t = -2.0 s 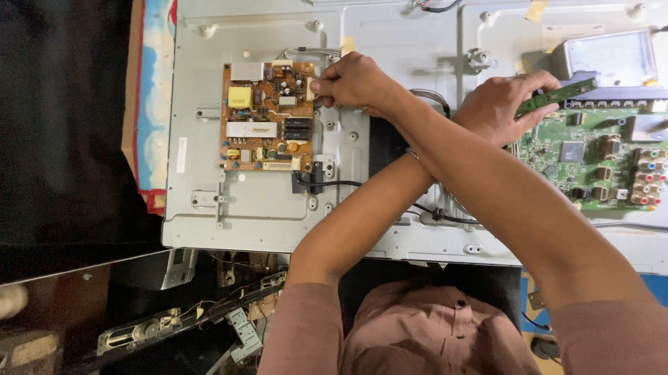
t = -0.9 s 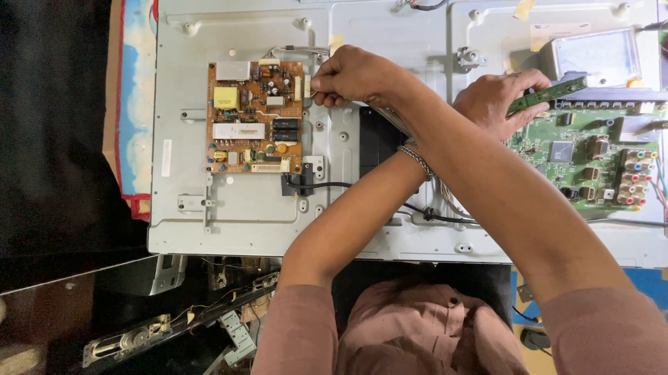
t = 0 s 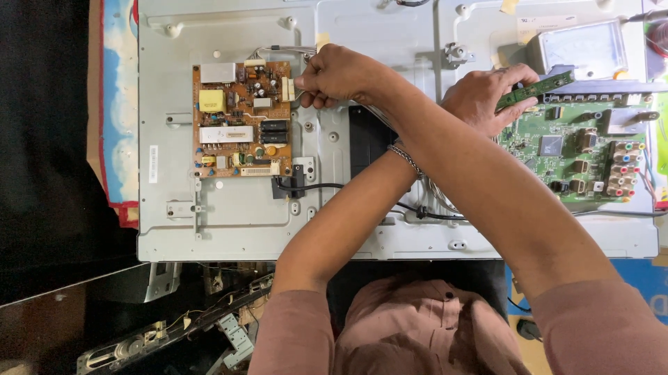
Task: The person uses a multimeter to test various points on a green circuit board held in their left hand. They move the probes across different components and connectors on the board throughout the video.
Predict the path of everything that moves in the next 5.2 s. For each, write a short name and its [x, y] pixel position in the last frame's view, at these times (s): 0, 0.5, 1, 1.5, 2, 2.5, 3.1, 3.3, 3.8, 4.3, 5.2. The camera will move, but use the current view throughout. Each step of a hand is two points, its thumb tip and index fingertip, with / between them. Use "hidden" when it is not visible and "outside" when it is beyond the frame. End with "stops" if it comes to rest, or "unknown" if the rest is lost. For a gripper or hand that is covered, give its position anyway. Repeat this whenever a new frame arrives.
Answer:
narrow green circuit board: [535, 90] [535, 89] [537, 90] [537, 90] [539, 89] [539, 90] [541, 91] [546, 92] [550, 87] [552, 87] [530, 89]
left hand: [534, 104]/[532, 83] [534, 103]/[532, 81] [535, 104]/[534, 83] [535, 103]/[535, 83] [536, 104]/[535, 83] [535, 105]/[533, 85] [538, 107]/[537, 82] [543, 106]/[541, 84] [547, 106]/[548, 77] [549, 107]/[551, 78] [540, 105]/[541, 82]

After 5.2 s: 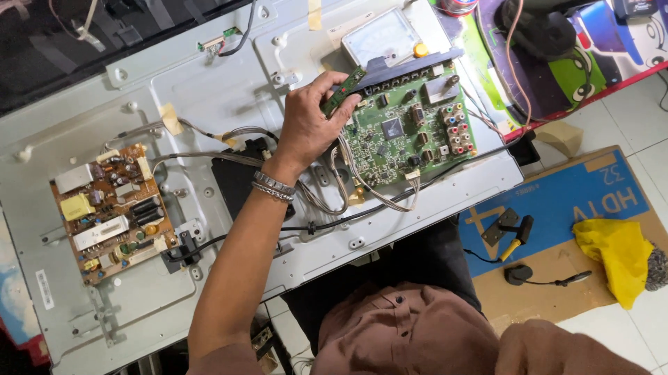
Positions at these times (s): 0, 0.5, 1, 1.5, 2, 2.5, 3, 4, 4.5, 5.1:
narrow green circuit board: [343, 91] [347, 87] [346, 86] [345, 88] [344, 86] [352, 95] [367, 108] [354, 91] [347, 82] [345, 82]
left hand: [358, 100]/[349, 81] [359, 92]/[354, 82] [360, 94]/[350, 82] [362, 96]/[354, 89] [361, 92]/[356, 89] [362, 101]/[359, 84] [379, 105]/[382, 87] [385, 117]/[370, 123] [362, 80]/[361, 71] [360, 80]/[361, 72]

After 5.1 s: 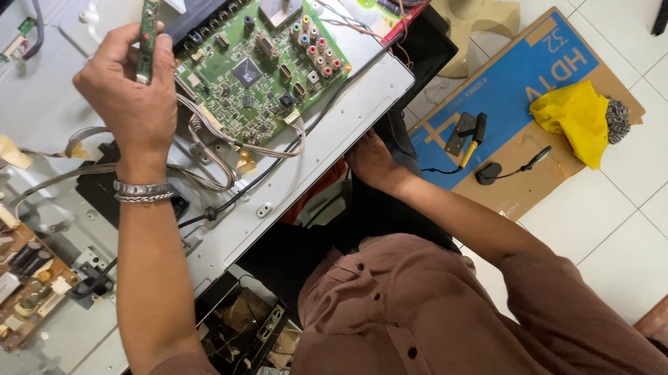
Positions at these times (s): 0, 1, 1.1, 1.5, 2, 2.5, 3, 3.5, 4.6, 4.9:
narrow green circuit board: [147, 40] [280, 17] [294, 16] [405, 29] [365, 27] outside [155, 56] [129, 58] [138, 39] [146, 35]
gray and red multimeter probe: hidden hidden hidden hidden hidden [414, 194] hidden hidden [290, 39] [291, 40]
left hand: [165, 30]/[159, 20] [329, 48]/[326, 41] [339, 45]/[336, 44] [412, 52]/[403, 54] [391, 50]/[381, 63] outside/[210, 24] [208, 70]/[207, 97] [139, 67]/[125, 55] [137, 50]/[139, 32] [146, 48]/[142, 30]
right hand: [352, 151]/[339, 140] outside outside [423, 108]/[431, 74] [382, 144]/[381, 116] [484, 155]/[490, 154] [628, 144]/[621, 143] [593, 76]/[560, 82] [299, 46]/[291, 31] [296, 44]/[289, 29]

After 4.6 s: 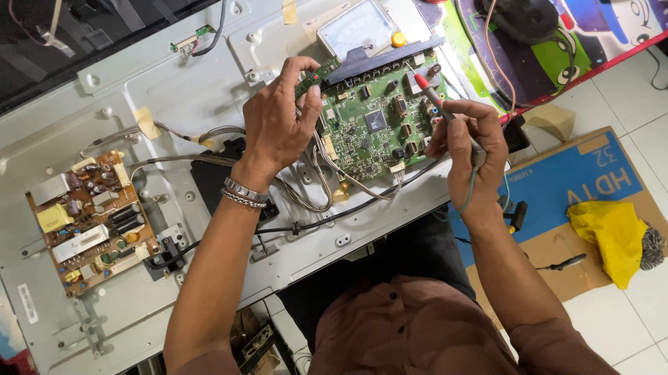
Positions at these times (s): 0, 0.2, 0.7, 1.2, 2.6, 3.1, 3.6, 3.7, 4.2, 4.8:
gray and red multimeter probe: [449, 117] [447, 118] [442, 112] [435, 112] [404, 122] [402, 124] [402, 123] [402, 120] [404, 120] [421, 137]
left hand: [316, 87]/[315, 71] [315, 84]/[316, 69] [324, 82]/[320, 67] [332, 89]/[329, 79] [328, 89]/[330, 83] [328, 89]/[330, 83] [327, 89]/[332, 80] [328, 89]/[332, 81] stops
right hand: [459, 126]/[448, 110] [455, 124]/[445, 108] [451, 118]/[442, 104] [443, 120]/[437, 104] [386, 119]/[379, 95] [381, 122]/[376, 100] [379, 119]/[376, 97] [381, 117]/[377, 95] [383, 116]/[377, 96] [398, 134]/[393, 111]

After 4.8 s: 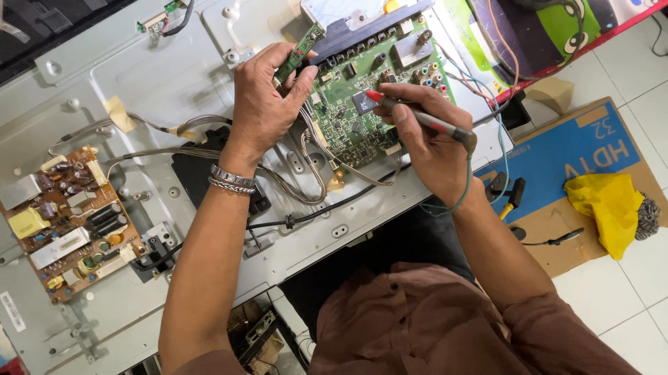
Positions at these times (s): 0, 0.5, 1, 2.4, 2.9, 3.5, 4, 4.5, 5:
gray and red multimeter probe: [421, 117] [406, 129] [407, 127] [404, 137] stops
right hand: [395, 114]/[389, 87] [369, 122]/[367, 109] [376, 113]/[366, 105] [370, 124]/[365, 117] stops

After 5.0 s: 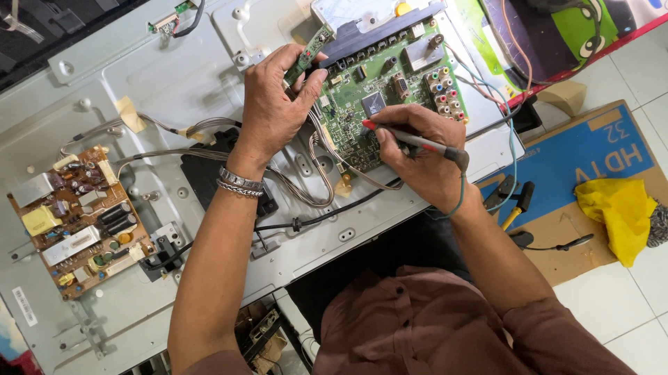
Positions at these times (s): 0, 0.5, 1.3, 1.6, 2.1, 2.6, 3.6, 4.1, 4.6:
gray and red multimeter probe: [414, 141] [413, 147] [402, 142] [402, 142] [403, 144] [402, 143] [400, 142] [411, 142] [412, 147]
right hand: [379, 129]/[374, 122] [377, 133]/[375, 120] [368, 134]/[363, 123] [368, 133]/[363, 125] [368, 133]/[364, 124] [367, 133]/[363, 124] [366, 132]/[362, 123] [377, 127]/[374, 117] [378, 131]/[374, 121]

